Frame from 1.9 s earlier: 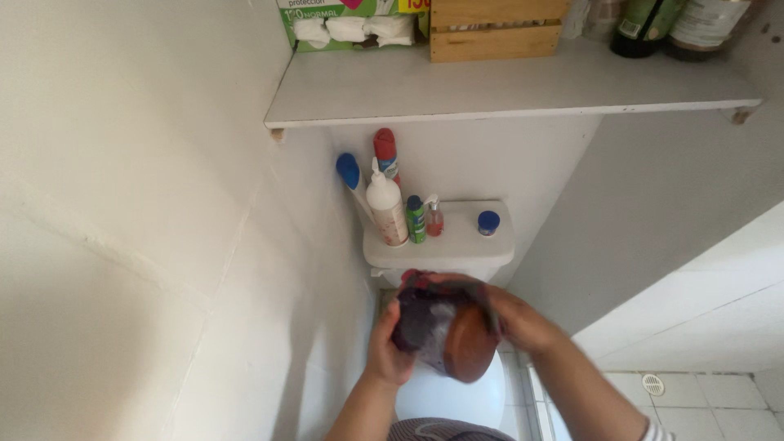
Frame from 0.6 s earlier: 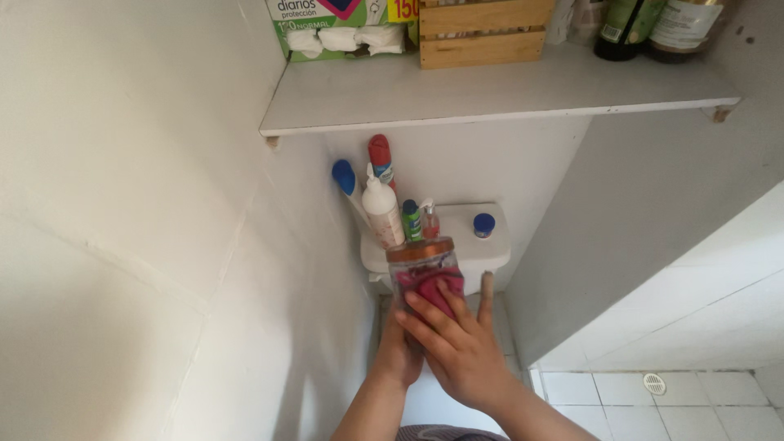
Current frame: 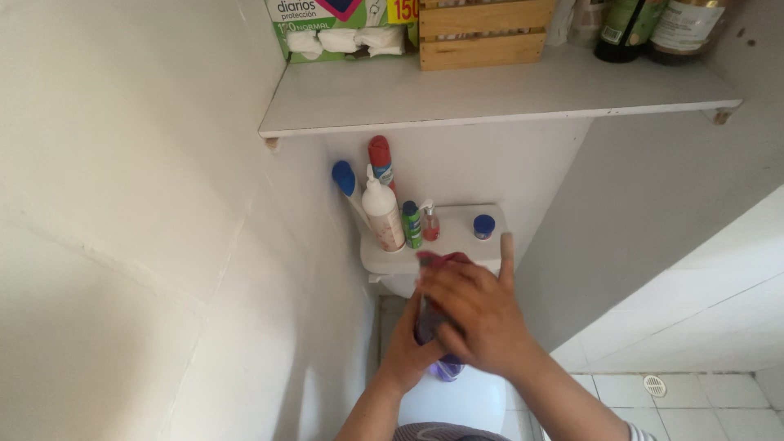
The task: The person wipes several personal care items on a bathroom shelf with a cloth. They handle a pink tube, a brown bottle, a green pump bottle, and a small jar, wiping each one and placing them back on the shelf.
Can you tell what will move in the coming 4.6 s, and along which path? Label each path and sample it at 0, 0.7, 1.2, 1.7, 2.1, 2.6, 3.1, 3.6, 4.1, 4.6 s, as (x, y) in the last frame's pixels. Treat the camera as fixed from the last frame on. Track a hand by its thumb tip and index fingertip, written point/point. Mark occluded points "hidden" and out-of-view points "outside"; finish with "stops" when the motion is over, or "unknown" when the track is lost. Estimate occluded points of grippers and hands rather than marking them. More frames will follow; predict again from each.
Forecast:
purple jar with copper lid: (431, 312) (444, 307) (449, 303) (422, 296) (417, 290) (407, 282) (404, 274) (423, 286) (444, 298) (444, 304)
pink and gray cloth: (443, 276) (481, 283) (494, 296) (449, 299) (458, 330) (448, 305) (457, 269) (475, 289) (481, 280) (434, 294)
left hand: (448, 344)/(430, 277) (435, 337)/(423, 282) (420, 309)/(421, 269) (417, 302)/(418, 276) (436, 316)/(399, 277) (380, 288)/(430, 276) (382, 288)/(425, 267) (418, 303)/(421, 270) (473, 334)/(414, 267) (459, 335)/(406, 278)
right hand: (448, 320)/(424, 279) (480, 290)/(472, 258) (498, 309)/(476, 284) (446, 337)/(446, 285) (471, 316)/(445, 301) (429, 343)/(430, 302) (448, 317)/(461, 264) (478, 289)/(463, 247) (491, 302)/(476, 254) (456, 333)/(424, 294)

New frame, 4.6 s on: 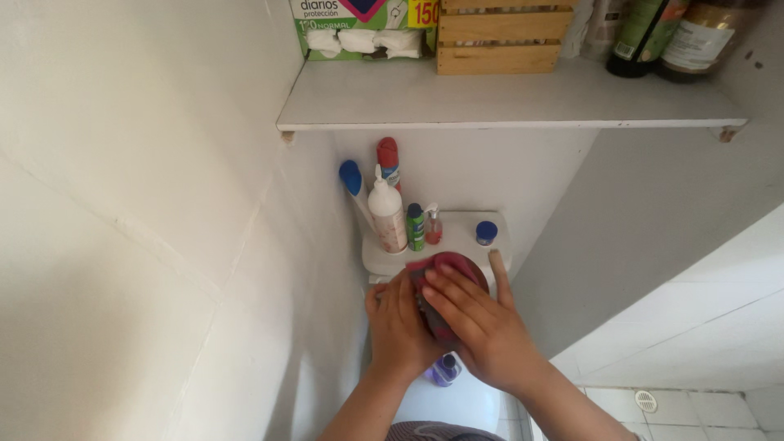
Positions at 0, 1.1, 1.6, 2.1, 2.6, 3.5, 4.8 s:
purple jar with copper lid: (448, 300) (453, 307) (439, 309) (437, 296) (444, 313) (472, 293) (431, 282)
pink and gray cloth: (441, 288) (462, 283) (446, 287) (473, 317) (485, 311) (504, 290) (463, 297)
left hand: (462, 332)/(413, 272) (462, 338)/(433, 274) (468, 335)/(432, 274) (455, 321)/(430, 266) (454, 331)/(434, 274) (488, 350)/(427, 245) (453, 310)/(403, 257)
right hand: (461, 328)/(433, 287) (469, 301)/(443, 256) (462, 321)/(429, 271) (480, 328)/(480, 272) (488, 315)/(474, 262) (499, 300)/(513, 256) (444, 340)/(462, 281)

